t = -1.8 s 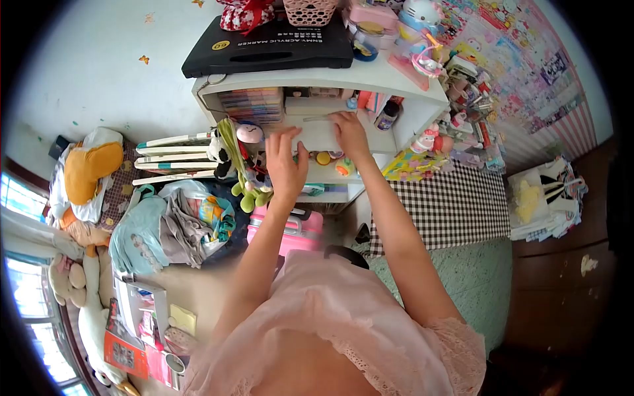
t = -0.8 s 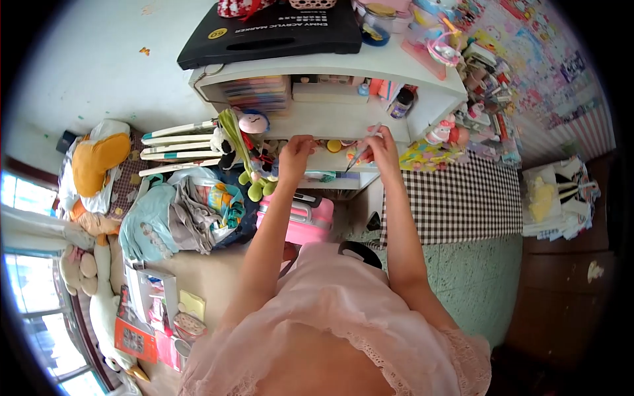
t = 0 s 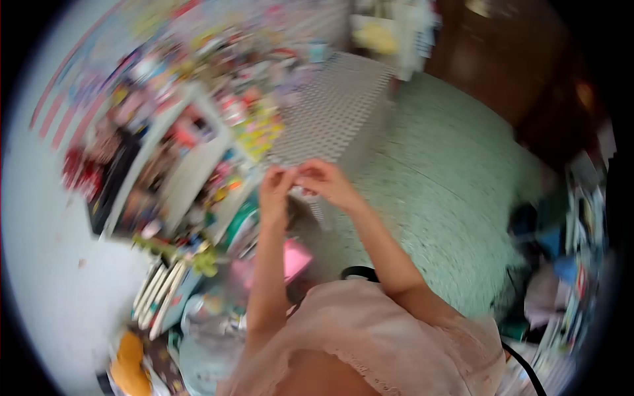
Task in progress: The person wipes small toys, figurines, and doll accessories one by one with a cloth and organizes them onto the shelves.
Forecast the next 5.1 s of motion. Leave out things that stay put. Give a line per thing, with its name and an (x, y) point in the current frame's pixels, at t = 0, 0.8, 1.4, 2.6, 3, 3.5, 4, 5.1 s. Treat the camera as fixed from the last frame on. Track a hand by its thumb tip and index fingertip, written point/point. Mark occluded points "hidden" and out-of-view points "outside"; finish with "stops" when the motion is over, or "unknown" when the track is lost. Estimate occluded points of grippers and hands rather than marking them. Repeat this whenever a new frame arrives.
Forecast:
clear pen: (291, 176) (567, 261) (580, 307) hidden hidden hidden hidden hidden
left hand: (290, 170)/(288, 173) (566, 259)/(563, 263) (581, 297)/(577, 302) (587, 310)/(583, 313) (592, 300)/(589, 303) (578, 211)/(576, 212) (502, 177)/(496, 175) (259, 171)/(258, 169)
right hand: (299, 178)/(297, 174) (565, 271)/(564, 264) (579, 308)/(577, 308) unknown

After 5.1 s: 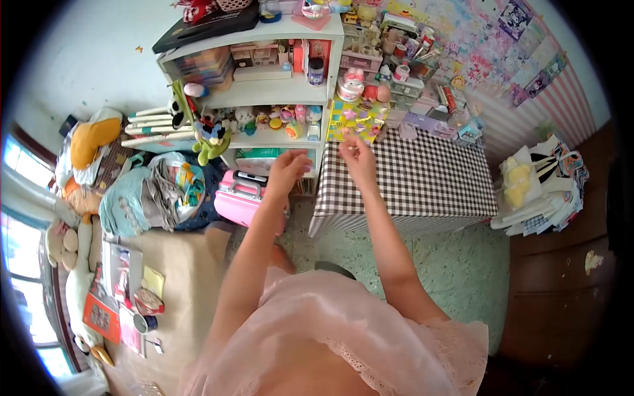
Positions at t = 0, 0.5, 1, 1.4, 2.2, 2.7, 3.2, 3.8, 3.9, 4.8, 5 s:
purple-label bottle with black cap: (316, 71) (316, 71) (316, 71) (316, 71) (301, 84) (260, 109) (221, 118) (248, 99) (255, 99) (290, 93) (342, 94)
small blue figurine: (286, 66) (286, 66) (286, 66) (286, 66) (286, 66) (286, 66) (291, 66) (276, 24) (276, 23) (311, 53) (400, 69)
left hand: (302, 155)/(306, 151) (307, 121)/(311, 122) (333, 119)/(335, 120) (315, 119)/(317, 119) (255, 113)/(261, 114) (250, 108)/(263, 110) (216, 120)/(226, 120) (240, 102)/(251, 103) (247, 100)/(258, 101) (284, 96)/(294, 95) (335, 94)/(341, 96)
right hand: (342, 147)/(344, 139) (367, 110)/(370, 104) (362, 107)/(364, 100) (317, 106)/(321, 88) (288, 90)/(301, 83) (264, 94)/(272, 102) (284, 68)/(292, 63) (271, 31)/(280, 21) (271, 28)/(282, 19) (304, 60)/(312, 48) (394, 71)/(403, 66)

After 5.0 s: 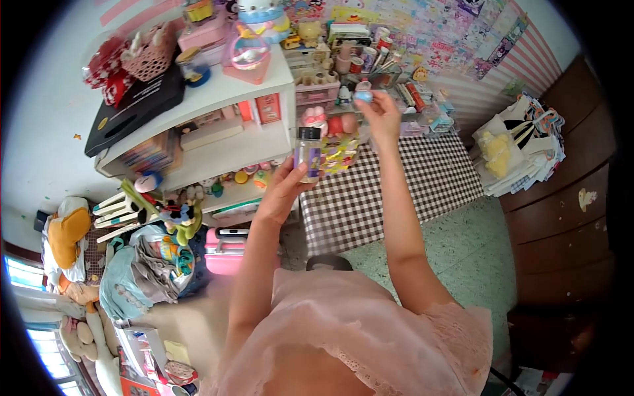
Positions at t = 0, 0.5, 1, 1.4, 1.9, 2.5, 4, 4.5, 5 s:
purple-label bottle with black cap: (307, 154) (357, 134) (368, 122) (356, 126) (271, 159) (258, 128) (247, 129) stops
small blue figurine: (364, 96) (375, 93) (373, 93) (378, 90) hidden hidden hidden hidden hidden
pink mini drawer organizer: (201, 122) (201, 122) (201, 122) (201, 122) (201, 122) (201, 122) (201, 122) (201, 122) (188, 132)
left hand: (301, 163)/(306, 153) (353, 141)/(355, 136) (360, 131)/(362, 123) (341, 132)/(357, 128) (258, 164)/(282, 159) (214, 192)/(229, 182) (174, 212)/(186, 199) (173, 212)/(185, 200) (179, 163)/(189, 160)
right hand: (358, 101)/(366, 91) (370, 98)/(379, 91) (373, 99)/(377, 90) (382, 91)/(381, 87) (275, 162)/(280, 130) (262, 133)/(273, 106) (191, 104)/(198, 90) (201, 103)/(198, 93) (193, 122)/(190, 117)

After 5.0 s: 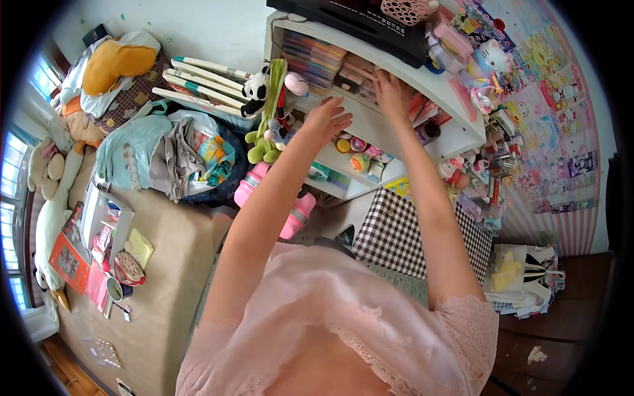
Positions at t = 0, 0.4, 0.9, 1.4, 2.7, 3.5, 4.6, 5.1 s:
pink-handled pliers: hidden hidden hidden hidden (412, 140) (388, 148) (389, 142) (384, 128)
pink mini drawer organizer: (359, 79) (362, 80) (364, 84) (364, 84) (370, 86) stops
left hand: (341, 97)/(335, 99) (354, 71)/(354, 73) (337, 77)/(339, 75) (345, 94)/(347, 93) (382, 136)/(384, 132) (385, 153)/(390, 154) (359, 102)/(346, 99) (358, 74)/(353, 79)
right hand: (375, 79)/(378, 73) (371, 79)/(377, 68) (377, 69)/(385, 60) (381, 93)/(391, 82) (435, 158)/(430, 147) (377, 175)/(407, 161) (392, 161)/(408, 141) (392, 143)/(392, 130)

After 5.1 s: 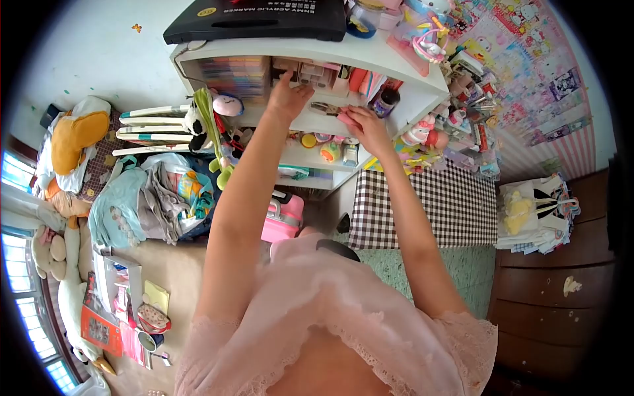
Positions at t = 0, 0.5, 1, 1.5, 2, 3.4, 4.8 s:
small pink suitcase: (277, 217) (277, 217) (277, 217) (277, 217) (262, 215) (276, 260) (278, 260)
left hand: (291, 68)/(291, 73) (293, 69)/(299, 76) (286, 91)/(292, 90) (284, 130)/(301, 130) (256, 203)/(254, 194) (286, 181)/(288, 165) (250, 122)/(243, 111)
right hand: (351, 125)/(347, 111) (343, 117)/(340, 104) (343, 117)/(339, 103) (315, 167)/(318, 161) (261, 203)/(274, 185) (283, 253)/(284, 245) (338, 152)/(342, 156)

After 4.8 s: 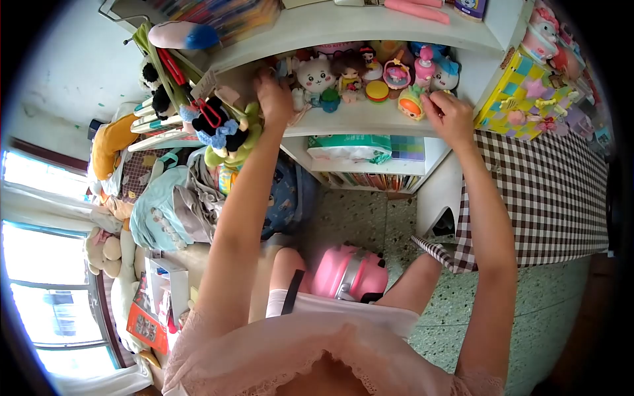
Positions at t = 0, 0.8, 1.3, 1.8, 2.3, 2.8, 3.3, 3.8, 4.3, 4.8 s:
doll clothes on small hangers: (284, 67) (271, 70) (279, 75) (350, 149) (329, 187) (334, 194) (354, 164) (383, 141) stops
left hand: (282, 80)/(270, 66) (255, 61)/(251, 60) (250, 72)/(246, 71) (319, 132)/(324, 127) (309, 174)/(317, 161) (328, 186)/(326, 159) (349, 160)/(348, 141) (368, 139)/(369, 123) (373, 141)/(371, 129) (304, 107)/(294, 94)
right hand: (424, 97)/(433, 103) (424, 100)/(430, 102) (420, 102)/(428, 104) (351, 141)/(355, 114) (349, 174)/(351, 163) (344, 179)/(345, 170) (361, 154)/(358, 148) (390, 139)/(386, 117) (391, 142)/(384, 132) (393, 139)/(387, 128)

